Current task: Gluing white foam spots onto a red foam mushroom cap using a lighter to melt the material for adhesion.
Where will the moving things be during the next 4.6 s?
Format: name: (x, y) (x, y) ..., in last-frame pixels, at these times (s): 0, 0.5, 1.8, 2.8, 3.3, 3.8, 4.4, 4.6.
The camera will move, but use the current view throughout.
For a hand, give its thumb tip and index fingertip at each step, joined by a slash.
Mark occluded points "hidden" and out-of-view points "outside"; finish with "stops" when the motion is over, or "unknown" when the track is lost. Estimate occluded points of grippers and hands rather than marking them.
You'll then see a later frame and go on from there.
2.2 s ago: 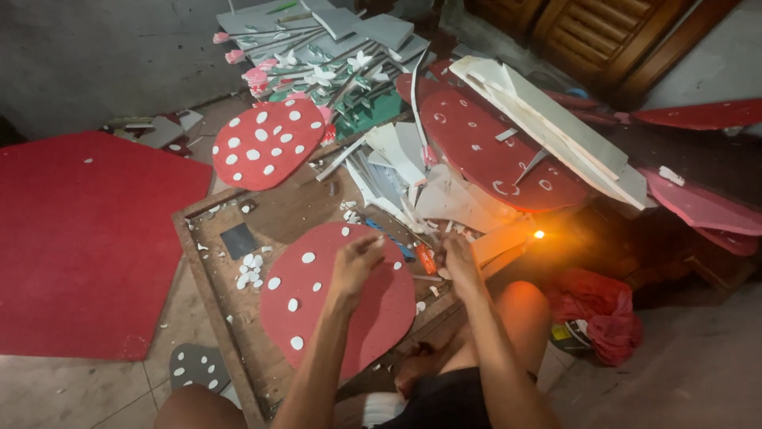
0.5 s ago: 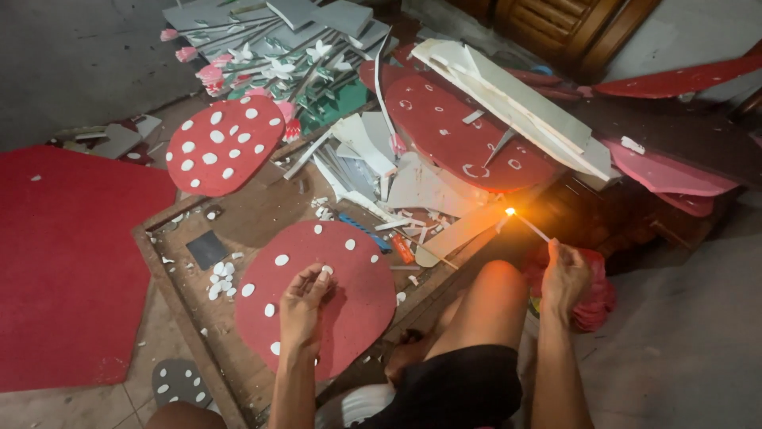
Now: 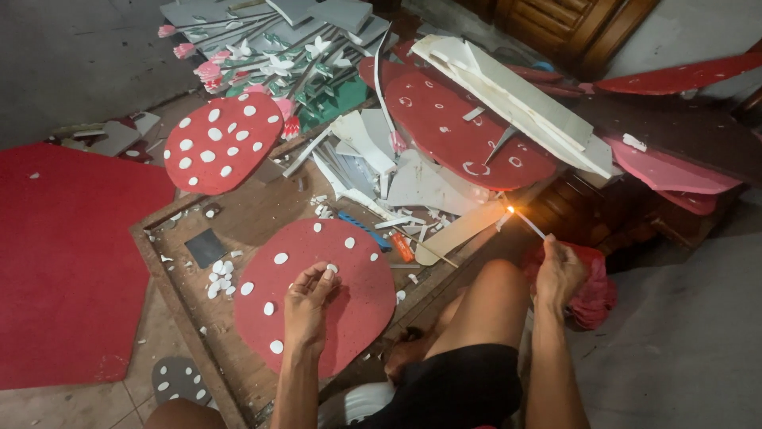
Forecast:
translucent glue stick: (531, 225) (532, 227) (531, 226) (402, 270) (351, 245) (328, 263) (315, 268) (316, 269)
white foam spot: (332, 268) (331, 268) (334, 268) (315, 268) (293, 277) (293, 276) (298, 276) (301, 274)
left hand: (329, 274)/(328, 266) (328, 273)/(328, 265) (331, 274)/(330, 266) (310, 276)/(310, 266) (287, 287)/(287, 276) (283, 282)/(292, 273) (290, 280)/(298, 270) (292, 279)/(300, 269)
right hand: (553, 240)/(545, 245) (551, 241)/(546, 247) (550, 244)/(548, 244) (458, 248)/(441, 240) (367, 247)/(347, 245) (325, 273)/(320, 268) (313, 270)/(314, 266) (315, 268)/(315, 268)

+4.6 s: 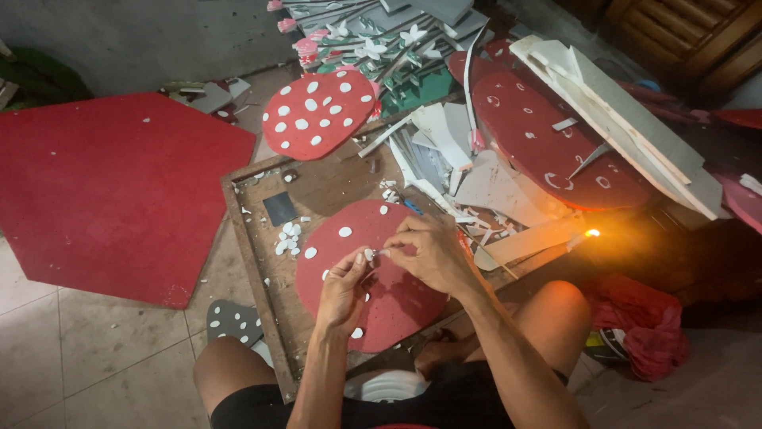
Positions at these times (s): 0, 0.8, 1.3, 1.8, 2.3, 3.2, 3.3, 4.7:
translucent glue stick: (388, 251) (398, 243) (404, 252) (400, 242) hidden hidden hidden (603, 242)
white foam spot: (369, 254) (376, 254) (366, 246) (380, 243) (419, 215) (377, 236) stops
left hand: (361, 257)/(368, 250) (368, 257)/(375, 249) (360, 253)/(359, 240) (372, 249)/(374, 242) (294, 275)/(289, 279) (303, 295)/(295, 285) (299, 292)/(295, 283) (343, 256)/(339, 244)
right hand: (388, 250)/(388, 251) (400, 244)/(401, 244) (392, 262)/(393, 250) (386, 246)/(385, 240) (419, 220)/(422, 215) (381, 236)/(390, 240) (381, 234)/(388, 237) (613, 249)/(614, 247)

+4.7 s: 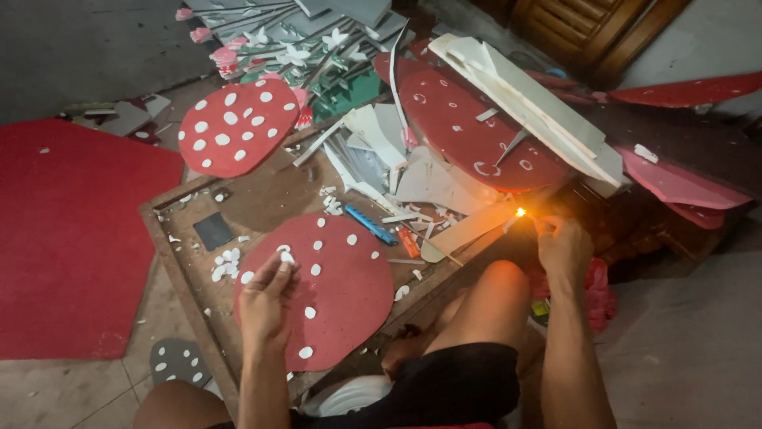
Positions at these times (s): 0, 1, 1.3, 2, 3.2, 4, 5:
translucent glue stick: (532, 218) (534, 214) (533, 215) hidden (345, 261) (342, 268) hidden
white foam spot: (287, 256) (303, 266) (309, 263) (318, 263) (335, 267) (335, 267) (399, 234)
left hand: (284, 269)/(279, 256) (305, 271)/(302, 262) (309, 275)/(302, 257) (315, 277)/(312, 258) (330, 279)/(328, 260) (326, 281)/(330, 262) (195, 308)/(185, 302)
right hand: (542, 224)/(542, 221) (541, 214)/(545, 230) (540, 219)/(544, 226) (520, 225)/(518, 226) (360, 256)/(356, 260) (341, 277)/(331, 261) (407, 243)/(405, 243)

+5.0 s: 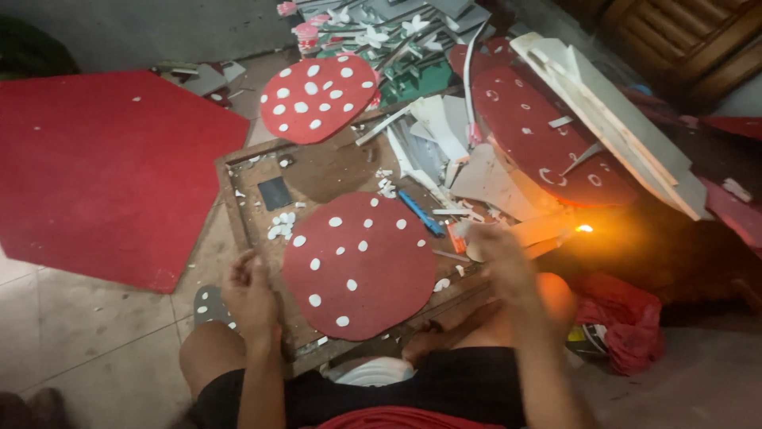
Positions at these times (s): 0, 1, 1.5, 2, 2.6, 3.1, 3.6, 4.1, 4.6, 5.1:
translucent glue stick: hidden hidden hidden hidden (607, 239) (604, 237) (519, 238) (410, 239) (396, 239) (394, 239)
white foam spot: (462, 229) (398, 255) stops
white foam spot: hidden hidden hidden hidden (305, 200) (337, 223) (352, 223) (371, 232) (380, 233) (382, 236)
left hand: (262, 261)/(254, 254) (309, 271)/(306, 255) (355, 253)/(340, 244) (274, 223)/(273, 221) (302, 204)/(299, 196) (336, 229)/(330, 224) (353, 230)/(349, 231) (367, 242)/(369, 243) (375, 247)/(374, 242) (379, 249)/(375, 241)
right hand: (472, 238)/(470, 237) (402, 249)/(410, 253) (462, 238)/(457, 250) (555, 241)/(553, 240) (618, 245)/(615, 248) (619, 245)/(611, 255) (578, 240)/(592, 239) (421, 244)/(416, 241) (406, 243)/(413, 244) (403, 240)/(411, 251)

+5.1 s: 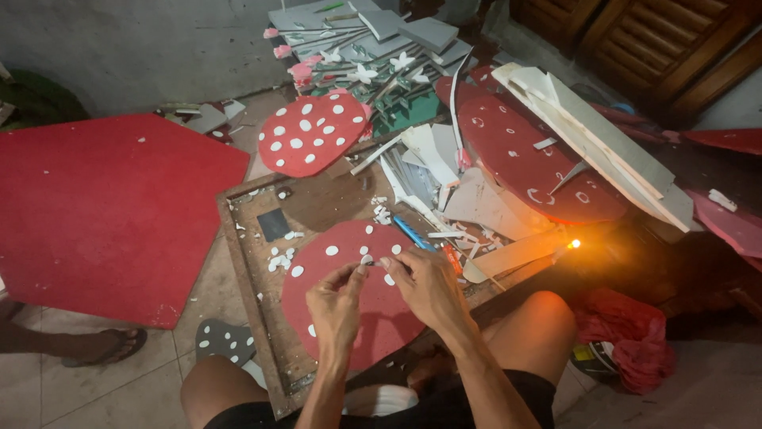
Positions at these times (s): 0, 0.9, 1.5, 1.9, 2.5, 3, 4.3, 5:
translucent glue stick: (377, 263) (380, 259) (385, 254) (383, 258) (425, 275) hidden (436, 281) (544, 254)
white foam spot: (367, 261) (367, 263) (363, 267) (361, 271) (398, 244) (376, 305) stops
left hand: (363, 274)/(360, 267) (360, 275)/(364, 274) (359, 279)/(362, 276) (357, 280)/(364, 280) (330, 266)/(335, 287) (339, 315)/(339, 311) (317, 283)/(318, 275) (251, 252)/(252, 256)
right hand: (385, 264)/(394, 274) (388, 267)/(388, 261) (383, 260)/(383, 259) (384, 270)/(374, 266) (408, 248)/(404, 241) (382, 310)/(381, 305) (440, 287)/(443, 289) (524, 262)/(529, 279)

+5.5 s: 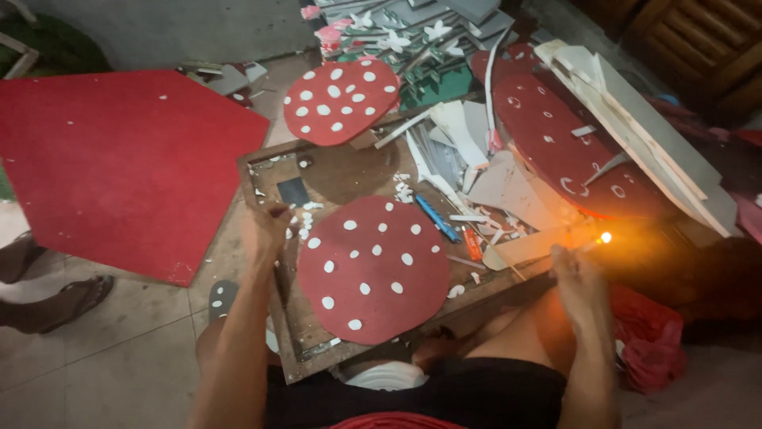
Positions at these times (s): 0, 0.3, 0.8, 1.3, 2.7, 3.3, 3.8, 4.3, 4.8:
translucent glue stick: (583, 248) (605, 242) (509, 248) (419, 253) (610, 245) (453, 277) (425, 282) (415, 281) (429, 287)
white foam spot: (292, 207) (283, 200) (216, 206) (341, 269) (386, 274) (404, 289) (413, 288) (401, 280) (399, 274)
left hand: (289, 214)/(243, 181) (283, 205)/(279, 202) (263, 233)/(260, 224) (343, 273)/(339, 272) (383, 282)/(381, 275) (396, 289)/(402, 280) (398, 291)/(408, 288) (392, 288)/(399, 283) (390, 279)/(395, 275)
right hand: (557, 251)/(553, 270) (612, 249)/(607, 251) (522, 261)/(520, 260) (402, 259)/(412, 263) (624, 251)/(628, 271) (472, 286)/(464, 274) (434, 276)/(436, 278) (440, 288)/(426, 283) (422, 300)/(417, 274)

